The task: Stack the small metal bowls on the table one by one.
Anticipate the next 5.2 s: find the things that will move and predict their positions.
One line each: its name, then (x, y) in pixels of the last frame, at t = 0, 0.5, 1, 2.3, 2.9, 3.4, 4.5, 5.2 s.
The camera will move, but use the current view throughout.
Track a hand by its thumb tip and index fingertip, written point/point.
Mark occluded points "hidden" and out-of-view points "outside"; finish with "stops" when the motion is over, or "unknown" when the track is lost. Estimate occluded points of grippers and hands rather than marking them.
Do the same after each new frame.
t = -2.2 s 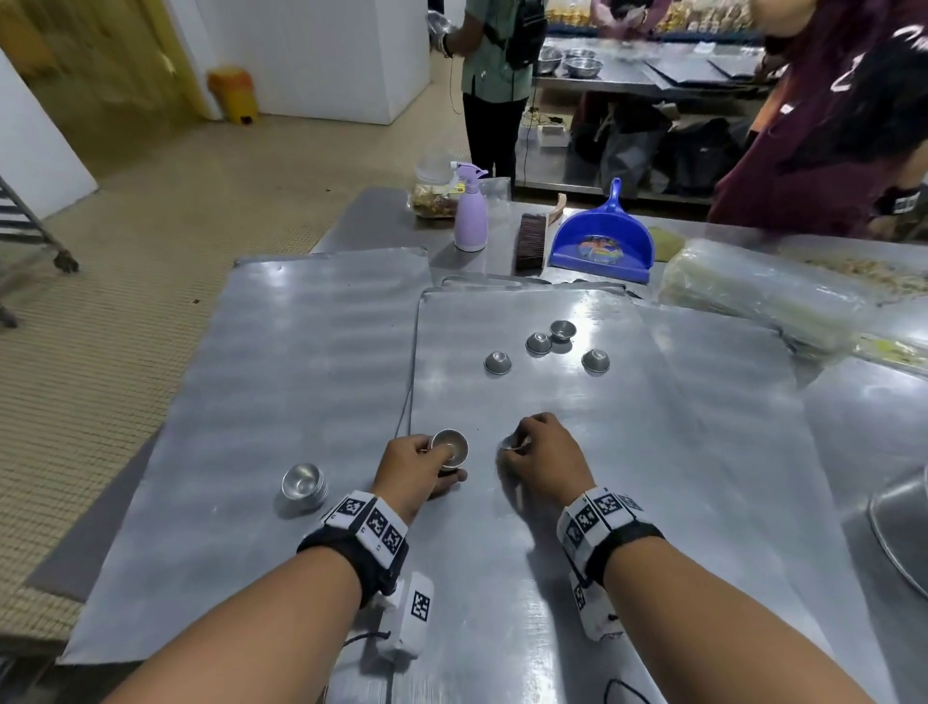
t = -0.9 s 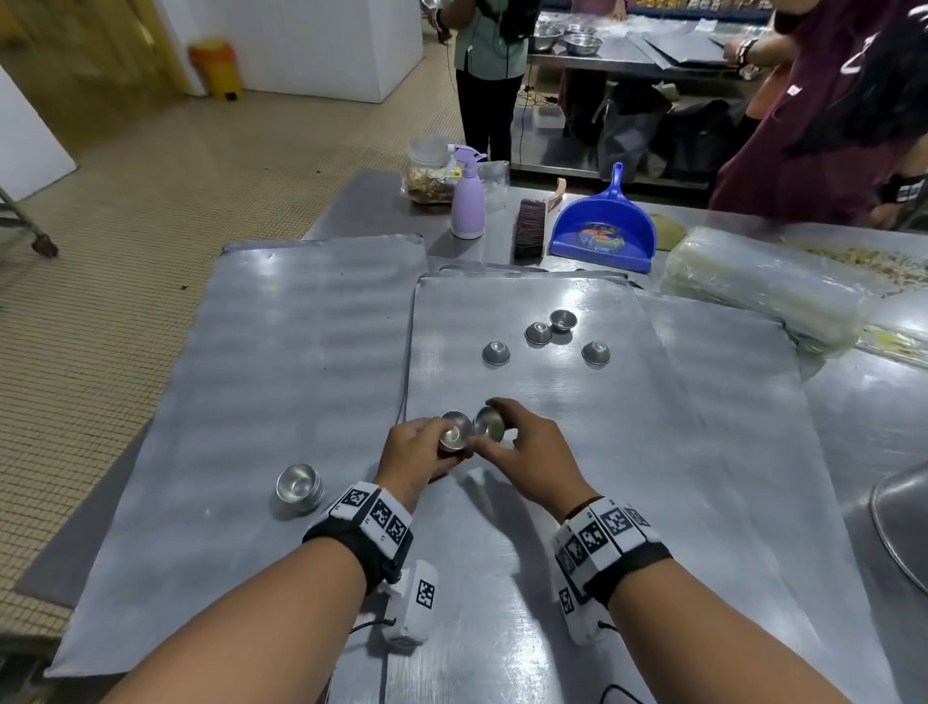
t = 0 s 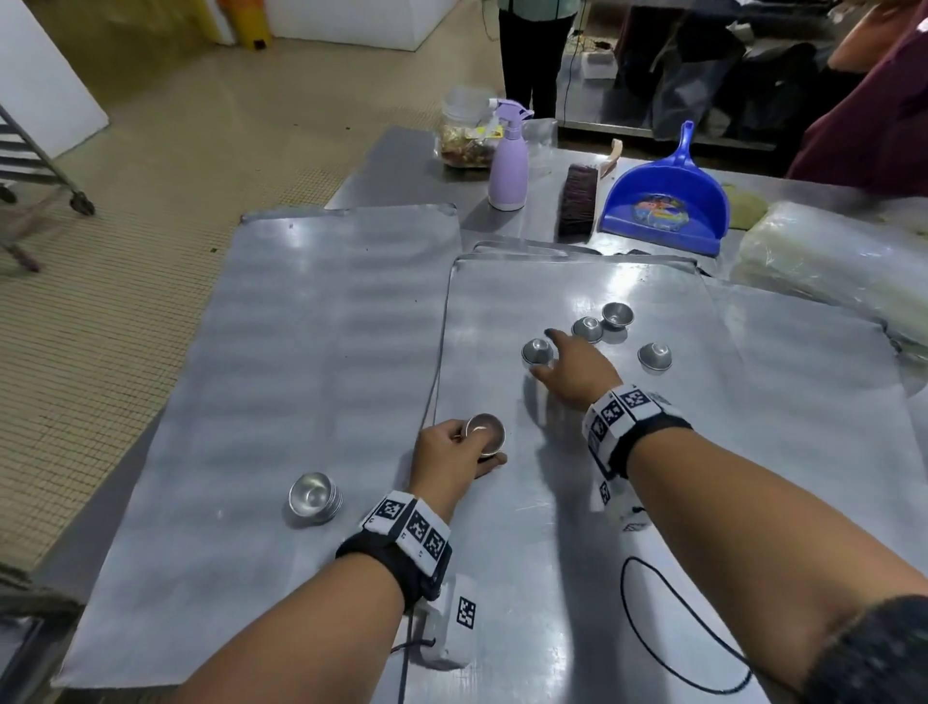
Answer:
stack of small metal bowls: (483, 433) (484, 437) (484, 440) (531, 432) stops
small metal bowl: (536, 351) (546, 376) (572, 444) (544, 430) hidden hidden hidden hidden
small metal bowl: (654, 356) (654, 356) (654, 356) (654, 356) (654, 356) (652, 355) (616, 404) (632, 451)
left hand: (487, 434)/(491, 435) (486, 437)/(490, 440) (490, 442)/(495, 444) (509, 412)/(532, 429) (539, 428)/(541, 432) (534, 433)/(538, 441) (531, 434)/(537, 442) (534, 434)/(540, 436)
right hand: (535, 365)/(548, 332) (546, 377)/(550, 359) (557, 443)/(571, 447) (524, 442)/(545, 402) (622, 397)/(629, 390) (648, 364)/(660, 333) (606, 413)/(612, 412) (609, 457)/(634, 427)

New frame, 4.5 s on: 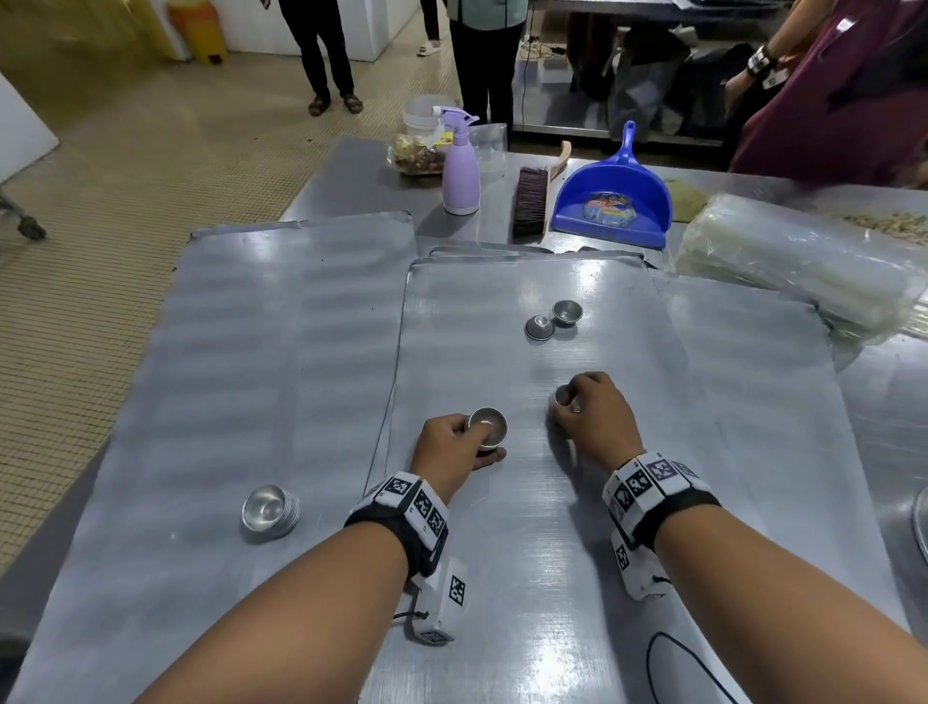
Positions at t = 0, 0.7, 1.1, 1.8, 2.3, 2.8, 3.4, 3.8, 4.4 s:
stack of small metal bowls: (487, 427) (487, 429) (488, 440) (468, 408) (468, 416) stops
small metal bowl: (566, 396) (582, 441) (537, 435) hidden hidden hidden hidden hidden hidden
small metal bowl: (538, 328) (538, 328) (538, 328) (538, 328) (532, 326) (530, 344) (525, 390) (525, 405) (525, 416)
left hand: (485, 431)/(491, 439) (486, 432)/(493, 432) (497, 438)/(492, 441) (474, 405)/(475, 416) (466, 417)/(469, 426) stops
right hand: (557, 406)/(563, 404) (560, 448)/(583, 417) (515, 445)/(538, 406) (510, 410)/(521, 388) (532, 344)/(537, 311) (533, 353)/(533, 341) (519, 397)/(532, 399) (514, 412)/(527, 379) (511, 427)/(524, 403)

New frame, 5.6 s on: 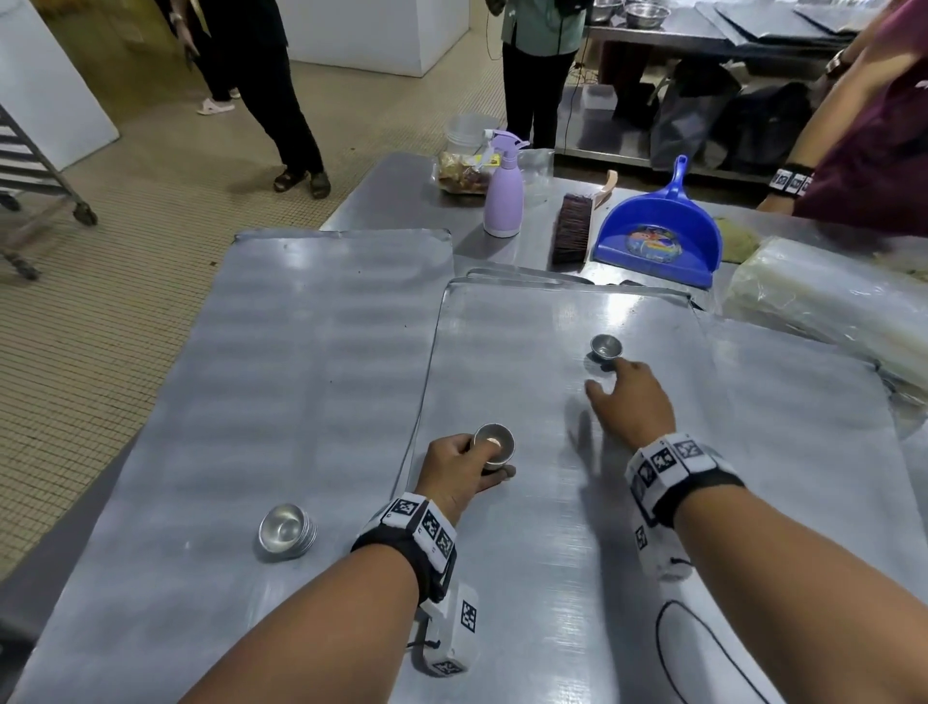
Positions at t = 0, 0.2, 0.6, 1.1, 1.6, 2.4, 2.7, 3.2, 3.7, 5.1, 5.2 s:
stack of small metal bowls: (493, 444) (493, 445) (494, 446) (497, 445) (483, 488) (412, 517) (451, 538) (460, 583) (540, 633) outside outside
small metal bowl: (605, 348) (603, 348) (601, 356) (582, 454) (531, 504) hidden hidden hidden hidden hidden hidden
stack of small metal bowls: (286, 530) (286, 530) (286, 530) (286, 530) (286, 530) (288, 524) (289, 522) (309, 522) (423, 571) outside outside
left hand: (494, 447)/(500, 453) (492, 448)/(499, 454) (494, 447)/(499, 457) (496, 448)/(504, 456) (484, 493)/(487, 498) (310, 490)/(327, 493) (301, 546)/(308, 479) (316, 560)/(324, 513) (435, 630)/(437, 567) outside outside
right hand: (590, 383)/(602, 370) (596, 360)/(604, 347) (593, 368)/(588, 371) (569, 469)/(573, 455) (504, 518)/(524, 463) (384, 541)/(401, 498) (425, 557)/(439, 521) (437, 605)/(456, 554) (490, 660)/(523, 619) outside outside

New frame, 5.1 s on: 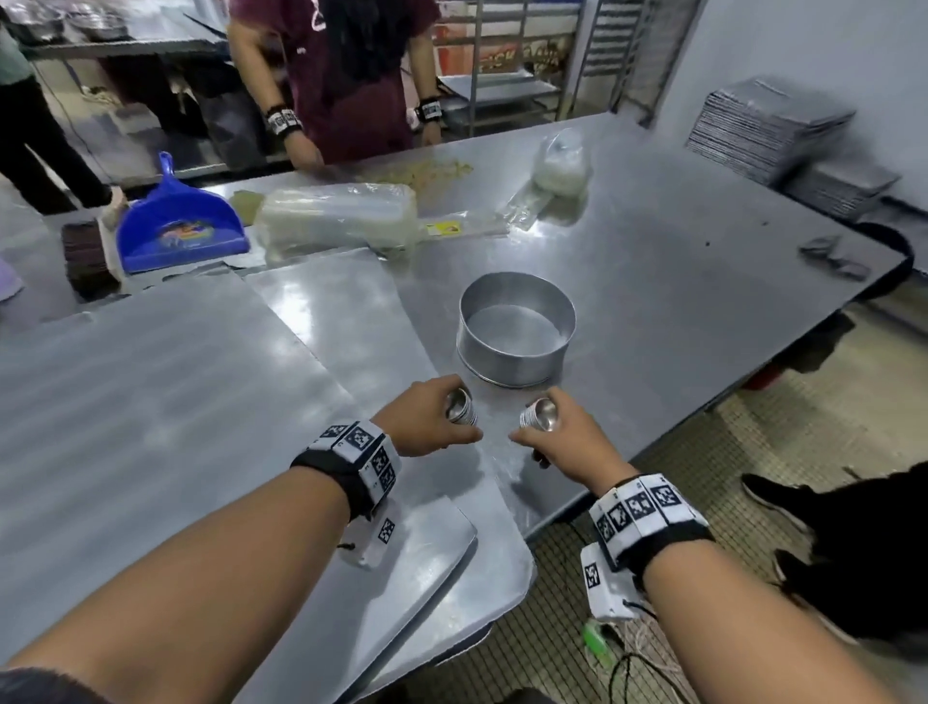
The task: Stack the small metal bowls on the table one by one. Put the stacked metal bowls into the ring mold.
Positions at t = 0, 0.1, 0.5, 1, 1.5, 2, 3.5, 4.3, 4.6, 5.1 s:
stack of small metal bowls: (539, 415) (545, 417) (575, 405) (598, 408) stops
stack of small metal bowls: (460, 406) (471, 406) (509, 401) (559, 415) (560, 416) (570, 415) stops
round metal ring mold: (516, 328) (516, 328) (516, 328) (516, 328) (516, 328) (516, 328) (502, 329) (518, 350) (519, 350) (538, 345)
left hand: (482, 432)/(469, 406) (493, 434)/(482, 408) (533, 427)/(512, 405) (577, 429)/(559, 414) (583, 430)/(555, 404) (596, 428)/(568, 410) (532, 359)/(511, 350) (552, 388)/(530, 388) (552, 385)/(530, 386) (386, 382)/(357, 376)
right hand: (509, 435)/(528, 412) (515, 434)/(535, 411) (549, 424)/(562, 402) (589, 435)/(584, 406) (597, 426)/(586, 389) (602, 429)/(593, 395) (574, 333)/(563, 317) (588, 374)/(594, 365) (588, 373)/(590, 357) (448, 339)/(453, 333)

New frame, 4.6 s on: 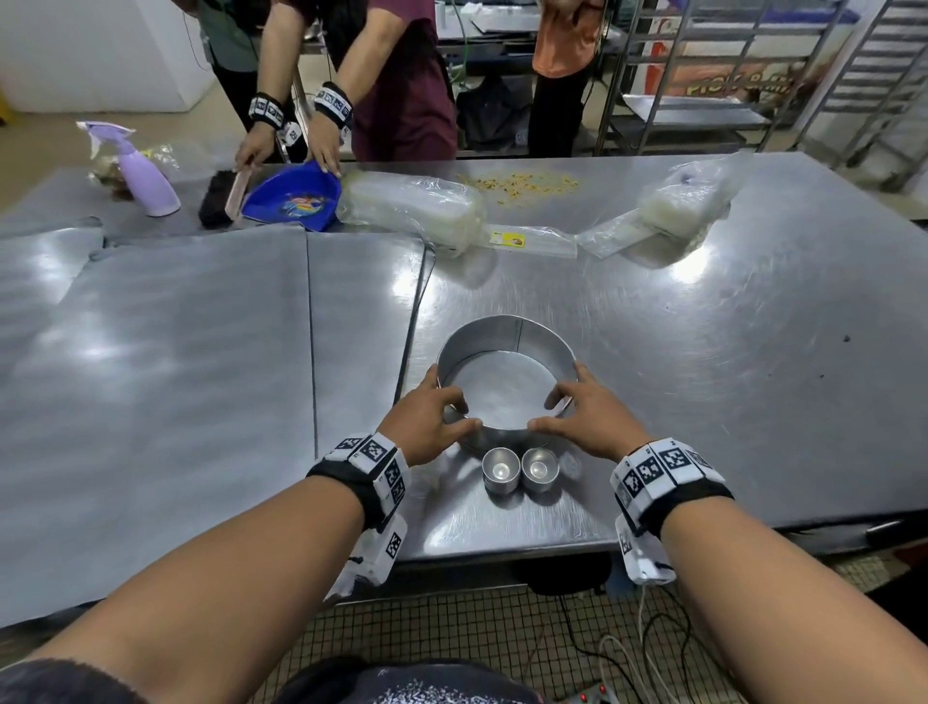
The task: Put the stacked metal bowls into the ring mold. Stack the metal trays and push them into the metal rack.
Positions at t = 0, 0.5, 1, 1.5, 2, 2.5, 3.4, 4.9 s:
stack of flat metal trays: (167, 385) (167, 385) (178, 387) (185, 393) (172, 395) (252, 368) (260, 383) (250, 392)
left hand: (479, 423)/(464, 416) (297, 353)/(289, 340) (15, 422)/outside (20, 420)/(13, 424) (19, 411)/(8, 406) (115, 368)/(118, 360) (131, 385)/(138, 379) (128, 402)/(118, 392)
right hand: (530, 427)/(549, 412) (372, 334)/(389, 331) (268, 389)/(310, 361) (270, 388)/(317, 365) (273, 389)/(314, 372) (347, 401)/(378, 388) (357, 417)/(382, 401) (361, 425)/(395, 413)

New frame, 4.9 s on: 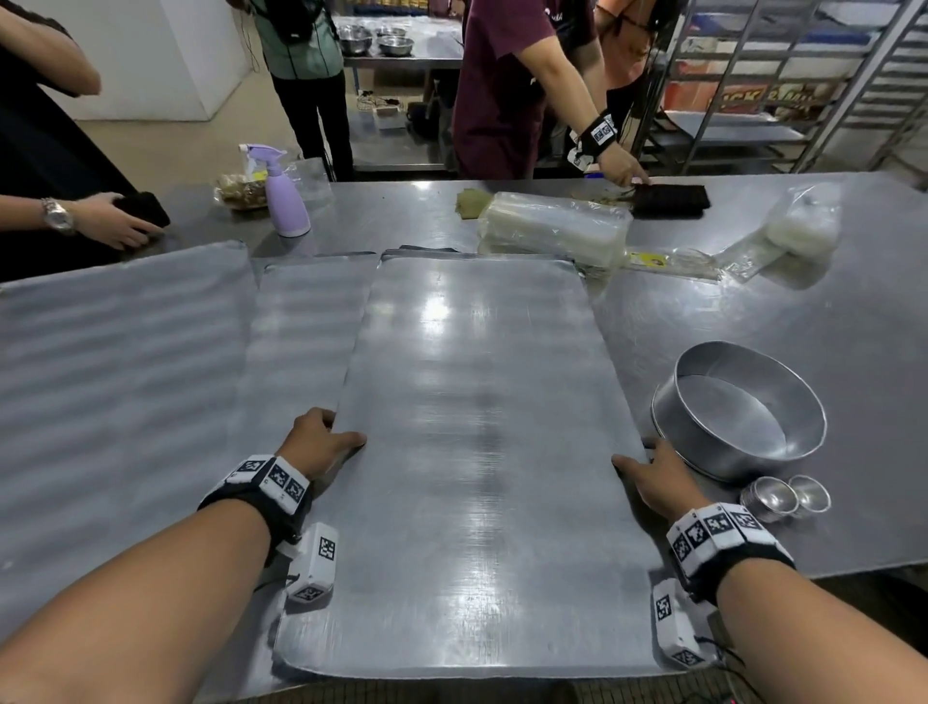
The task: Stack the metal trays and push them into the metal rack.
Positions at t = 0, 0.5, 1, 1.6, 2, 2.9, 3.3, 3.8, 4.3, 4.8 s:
stack of flat metal trays: (481, 424) (481, 407) (483, 413) (487, 419) (510, 430) (510, 448) (490, 427) (489, 426) (498, 484) (532, 528)
left hand: (364, 437)/(340, 425) (368, 424)/(335, 403) (352, 436)/(338, 435) (341, 488)/(311, 501) (414, 560)/(384, 526) (441, 654)/(415, 637) (351, 585)/(303, 537) (346, 530)/(334, 521) (324, 604)/(297, 571) outside/(338, 692)
right hand: (612, 457)/(633, 442) (613, 455)/(637, 436) (616, 465)/(615, 441) (614, 491)/(614, 488) (620, 514)/(627, 488) (589, 648)/(604, 640) (637, 566)/(656, 549) (665, 549)/(678, 540) (658, 544)/(665, 567) (705, 575)/(705, 570)

